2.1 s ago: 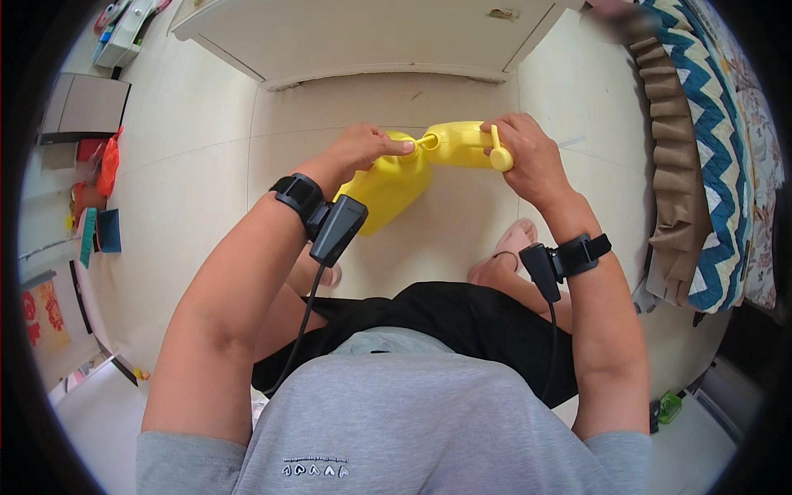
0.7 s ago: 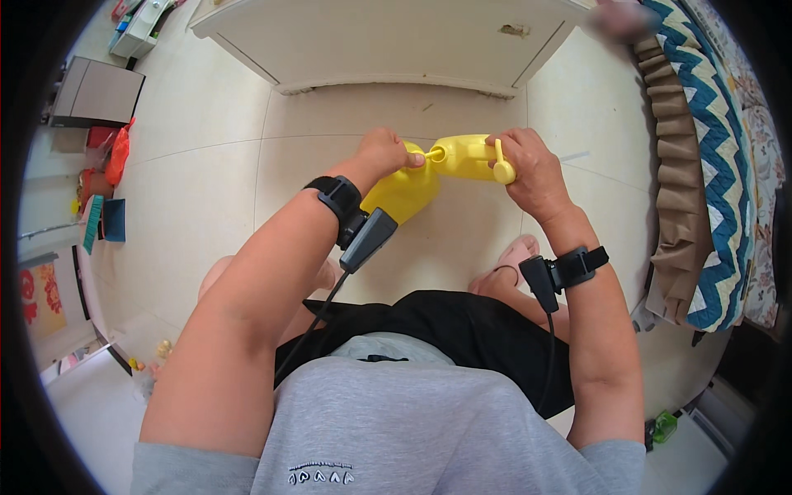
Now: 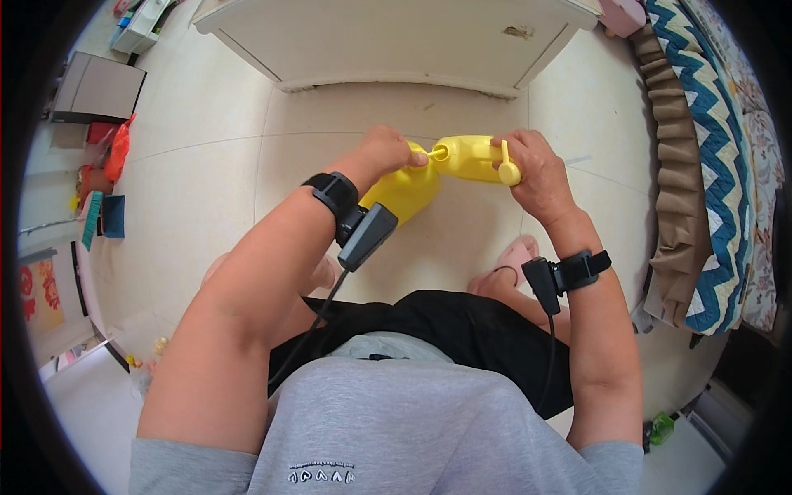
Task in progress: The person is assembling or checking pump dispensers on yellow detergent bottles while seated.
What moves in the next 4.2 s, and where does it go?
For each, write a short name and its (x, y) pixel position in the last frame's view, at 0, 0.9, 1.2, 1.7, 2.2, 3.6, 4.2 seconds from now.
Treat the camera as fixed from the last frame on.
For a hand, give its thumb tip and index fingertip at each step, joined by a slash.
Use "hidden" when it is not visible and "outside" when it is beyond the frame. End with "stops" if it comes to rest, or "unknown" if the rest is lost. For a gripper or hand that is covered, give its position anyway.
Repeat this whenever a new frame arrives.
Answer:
left hand: (425, 160)/(405, 156) (424, 159)/(403, 155) (425, 159)/(403, 155) (424, 161)/(402, 158) (426, 160)/(402, 159) (421, 167)/(379, 140) (422, 161)/(376, 134)

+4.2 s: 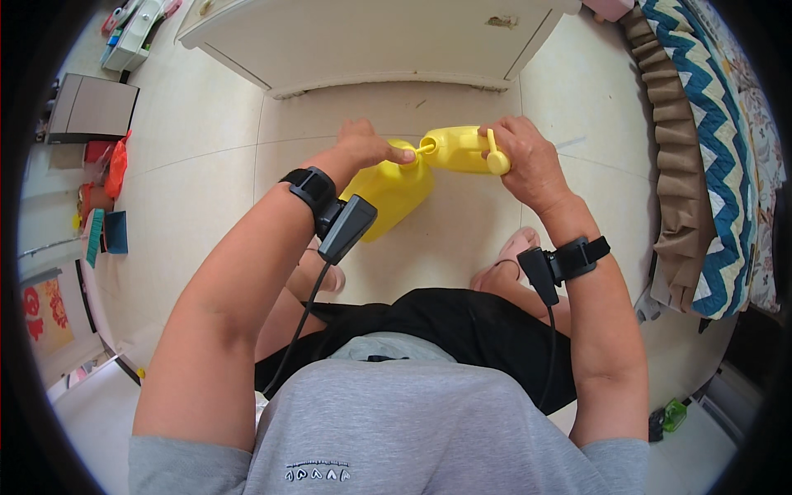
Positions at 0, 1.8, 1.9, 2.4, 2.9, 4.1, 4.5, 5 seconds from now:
large yellow detergent jug with pump: (392, 188) (392, 188) (391, 188) (390, 187) (391, 188) (401, 184) stops
left hand: (413, 159)/(366, 135) (412, 162)/(369, 134) (411, 162)/(369, 137) (412, 158)/(368, 136) (413, 160)/(372, 136) (395, 107)/(391, 115) stops

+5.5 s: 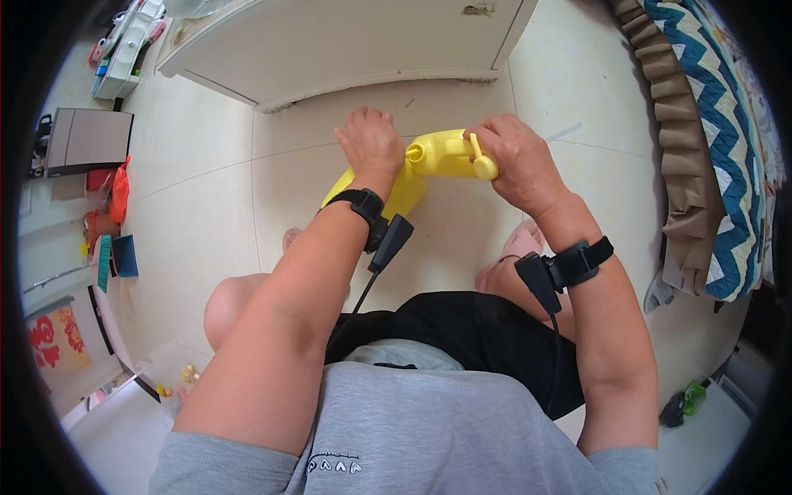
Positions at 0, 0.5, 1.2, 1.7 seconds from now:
left hand: (386, 114)/(380, 118) (386, 119)/(382, 131) (391, 121)/(382, 122) (399, 127)/(390, 131)

